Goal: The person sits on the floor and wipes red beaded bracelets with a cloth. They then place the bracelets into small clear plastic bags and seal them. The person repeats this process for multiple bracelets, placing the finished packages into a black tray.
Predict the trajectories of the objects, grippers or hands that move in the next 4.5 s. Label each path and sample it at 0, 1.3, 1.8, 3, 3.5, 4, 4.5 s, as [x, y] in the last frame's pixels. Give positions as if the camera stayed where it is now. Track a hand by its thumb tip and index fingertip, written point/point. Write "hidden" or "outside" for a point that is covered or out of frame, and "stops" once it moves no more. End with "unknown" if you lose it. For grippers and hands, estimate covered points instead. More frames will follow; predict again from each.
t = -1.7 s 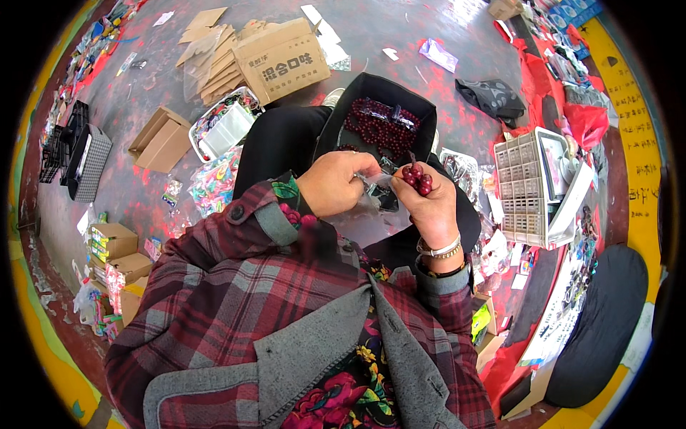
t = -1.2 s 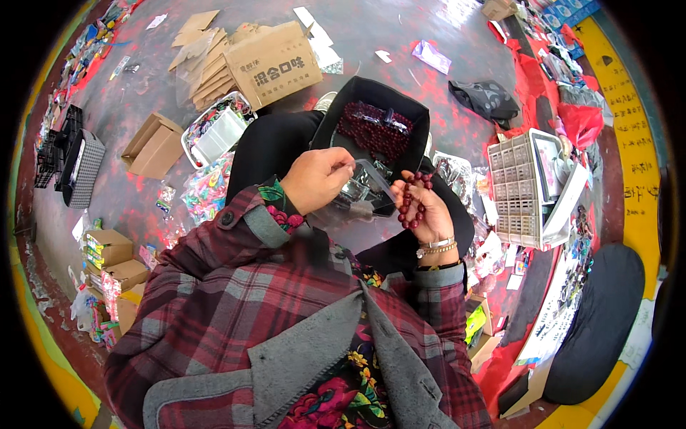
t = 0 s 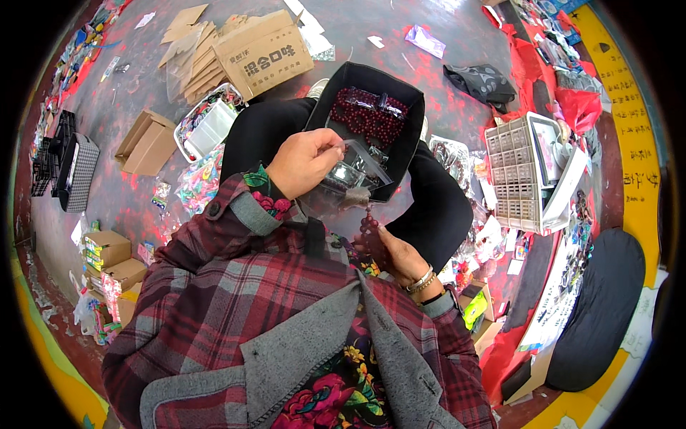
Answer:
red beaded bracelet: [370, 238] [394, 181] [380, 182] [391, 184] [461, 166] [402, 184] [365, 196]
small clear plastic bag: [348, 177] [351, 197] [351, 198] [353, 203] [361, 197] [359, 201] [353, 212]
left hand: [337, 151]/[338, 153] [349, 161]/[358, 163] [349, 166]/[357, 170] [356, 174]/[363, 175] [360, 158]/[364, 156] [364, 165]/[366, 164] [369, 168]/[373, 175]
right hand: [380, 227]/[362, 235] [407, 213]/[417, 162] [383, 207]/[399, 160] [395, 201]/[396, 173] [458, 185]/[469, 152] [424, 198]/[416, 170] [389, 205]/[375, 187]

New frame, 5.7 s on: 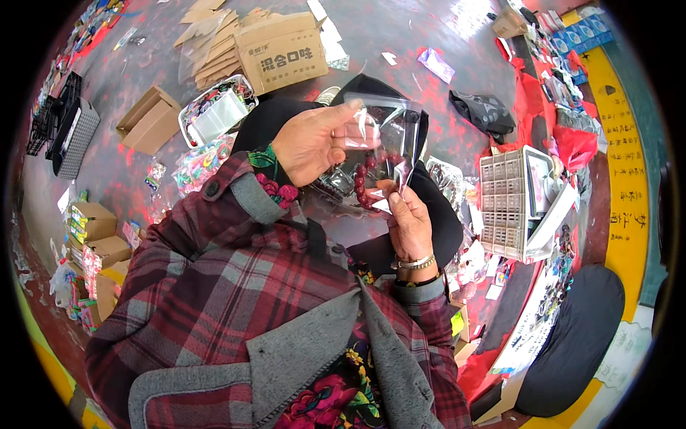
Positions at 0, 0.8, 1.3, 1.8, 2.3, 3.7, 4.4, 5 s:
red beaded bracelet: [378, 181] [365, 154] [376, 140] [399, 178] [365, 158] [350, 157] [357, 164] [341, 144]
small clear plastic bag: [381, 150] [354, 138] [360, 128] [393, 177] [359, 149] [350, 153] [353, 156] [333, 145]
left hand: [351, 108]/[366, 121] [349, 131]/[364, 128] [353, 141]/[368, 128] [357, 207]/[363, 209] [345, 150]/[361, 156] [339, 171]/[356, 147] [346, 163]/[355, 149] [327, 134]/[347, 133]
right hand: [394, 195]/[381, 182] [413, 172]/[401, 164] [390, 174]/[388, 174] [414, 176]/[420, 178] [387, 173]/[382, 173] [373, 183]/[374, 180] [379, 185]/[375, 182] [390, 184]/[375, 186]

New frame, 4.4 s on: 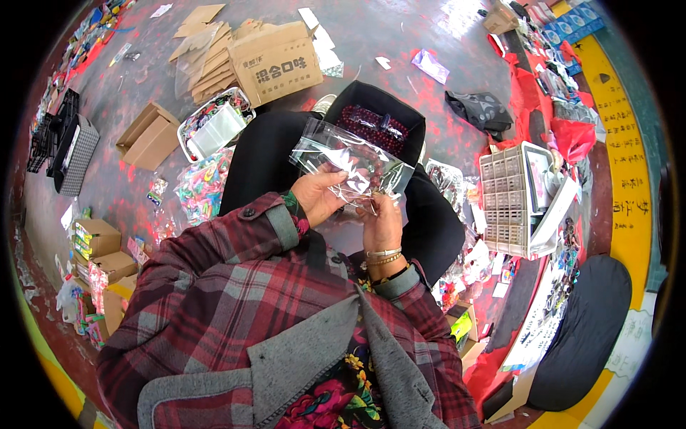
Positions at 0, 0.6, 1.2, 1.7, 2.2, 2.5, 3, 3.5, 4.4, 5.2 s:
red beaded bracelet: [356, 172] [339, 153] [363, 200] [367, 195] [364, 194] [361, 185] hidden hidden [371, 184] [344, 128]
small clear plastic bag: [352, 164] [331, 154] [364, 187] [372, 183] [370, 183] [380, 173] [373, 195] [376, 188] [381, 177] [347, 126]
left hand: [344, 172]/[353, 158] [324, 144]/[344, 142] [353, 189]/[371, 187] [354, 155]/[367, 152] [360, 154]/[371, 156] [363, 156]/[374, 155] [376, 180]/[388, 175] [376, 186]/[387, 177] [357, 166]/[374, 163] [311, 114]/[328, 110]
right hand: [378, 192]/[374, 189] [389, 190]/[375, 193] [396, 175]/[383, 170] [408, 176]/[398, 169] [406, 179]/[398, 173] [420, 182]/[428, 167] [392, 180]/[395, 166] [388, 186]/[388, 174] [468, 166]/[463, 164] [370, 166]/[370, 166]

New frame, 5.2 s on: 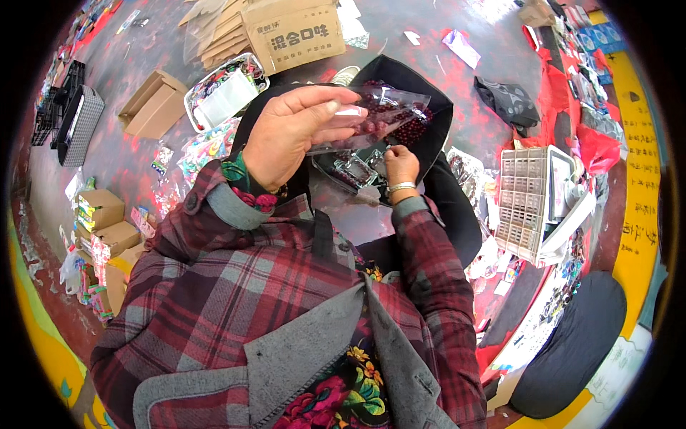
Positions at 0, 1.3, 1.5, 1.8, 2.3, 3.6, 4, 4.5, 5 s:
red beaded bracelet: [370, 120] [372, 143] [376, 146] [368, 150] [381, 158] [393, 196] [393, 207] [397, 222] [393, 208]
small clear plastic bag: [374, 118] [377, 142] [381, 145] [378, 148] [389, 153] [396, 191] [395, 198] [399, 211] [394, 201]
left hand: [331, 101]/[353, 95] [337, 123]/[360, 113] [341, 126]/[364, 118] [339, 127]/[360, 120] [337, 127]/[362, 118] [359, 157]/[384, 153] [366, 162]/[384, 156] [362, 169]/[385, 174] [377, 178]/[393, 158]
right hand: [390, 150]/[390, 150] [327, 219]/[316, 209] [336, 216]/[327, 211] [349, 210]/[341, 194] [433, 197]/[411, 172] [439, 191]/[433, 182] [442, 196]/[440, 182] [453, 210]/[447, 202] [461, 209]/[448, 202]

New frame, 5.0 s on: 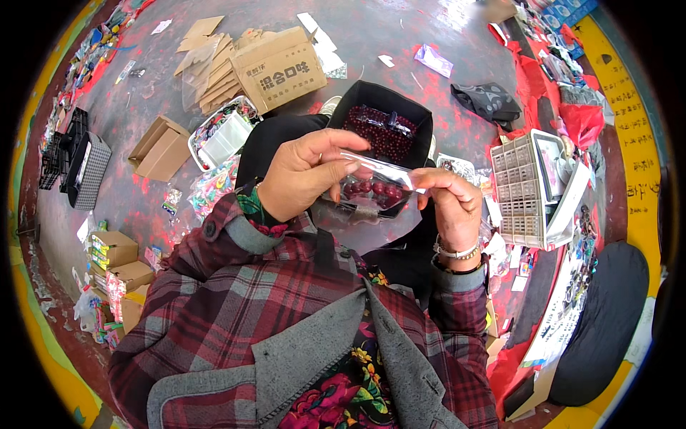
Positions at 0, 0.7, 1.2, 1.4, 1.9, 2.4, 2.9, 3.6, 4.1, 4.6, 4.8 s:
red beaded bracelet: [373, 191] [368, 197] [367, 205] [374, 199] [344, 188] [367, 201] [373, 207] [368, 213] [389, 203] [394, 190] [398, 175]
small clear plastic bag: [373, 184] [368, 194] [367, 206] [376, 198] [355, 181] [367, 193] [358, 204] [357, 209] [386, 189] [391, 184] [394, 170]
left hand: [352, 165]/[363, 148] [370, 192]/[374, 172] [367, 190]/[365, 187] [360, 185]/[359, 183] [333, 158]/[335, 166] [338, 138]/[350, 150] [356, 168]/[364, 166] [370, 161]/[368, 165] [349, 139]/[357, 148] [343, 123]/[358, 138] [354, 149]/[373, 160]
right hand: [436, 184]/[421, 179] [385, 194]/[393, 188] [391, 198]/[399, 191] [404, 202]/[411, 196] [454, 194]/[451, 182] [394, 201]/[378, 180] [382, 202]/[375, 193] [374, 207]/[373, 204] [407, 186]/[398, 185] [415, 175]/[400, 177] [424, 163]/[405, 166]

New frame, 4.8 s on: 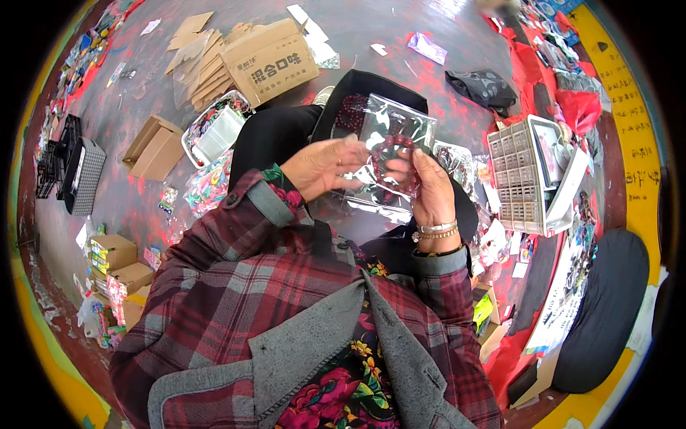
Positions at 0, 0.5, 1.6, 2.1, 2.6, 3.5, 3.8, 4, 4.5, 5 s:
red beaded bracelet: [394, 163] [366, 147] [400, 176] [345, 146] [360, 167] [365, 165] [363, 177] [358, 176] [360, 176] [363, 180]
small clear plastic bag: [390, 158] [361, 124] [400, 169] [346, 144] [357, 170] [367, 163] [365, 175] stops
left hand: [349, 137]/[368, 149] [345, 131]/[358, 130] [358, 194]/[362, 205] [330, 142]/[347, 142] [343, 155]/[359, 157] [344, 163]/[353, 159] [346, 161]/[355, 164] [341, 160]/[348, 163] [348, 159]/[354, 162] [351, 160]/[357, 166]
right hand: [420, 150]/[401, 153] [399, 160]/[388, 155] [406, 164]/[410, 166] [368, 173]/[364, 171] [384, 164]/[378, 165] [386, 166]/[384, 160] [387, 162]/[372, 165] [380, 164]/[369, 164] [388, 160]/[367, 160] [394, 157]/[370, 155]

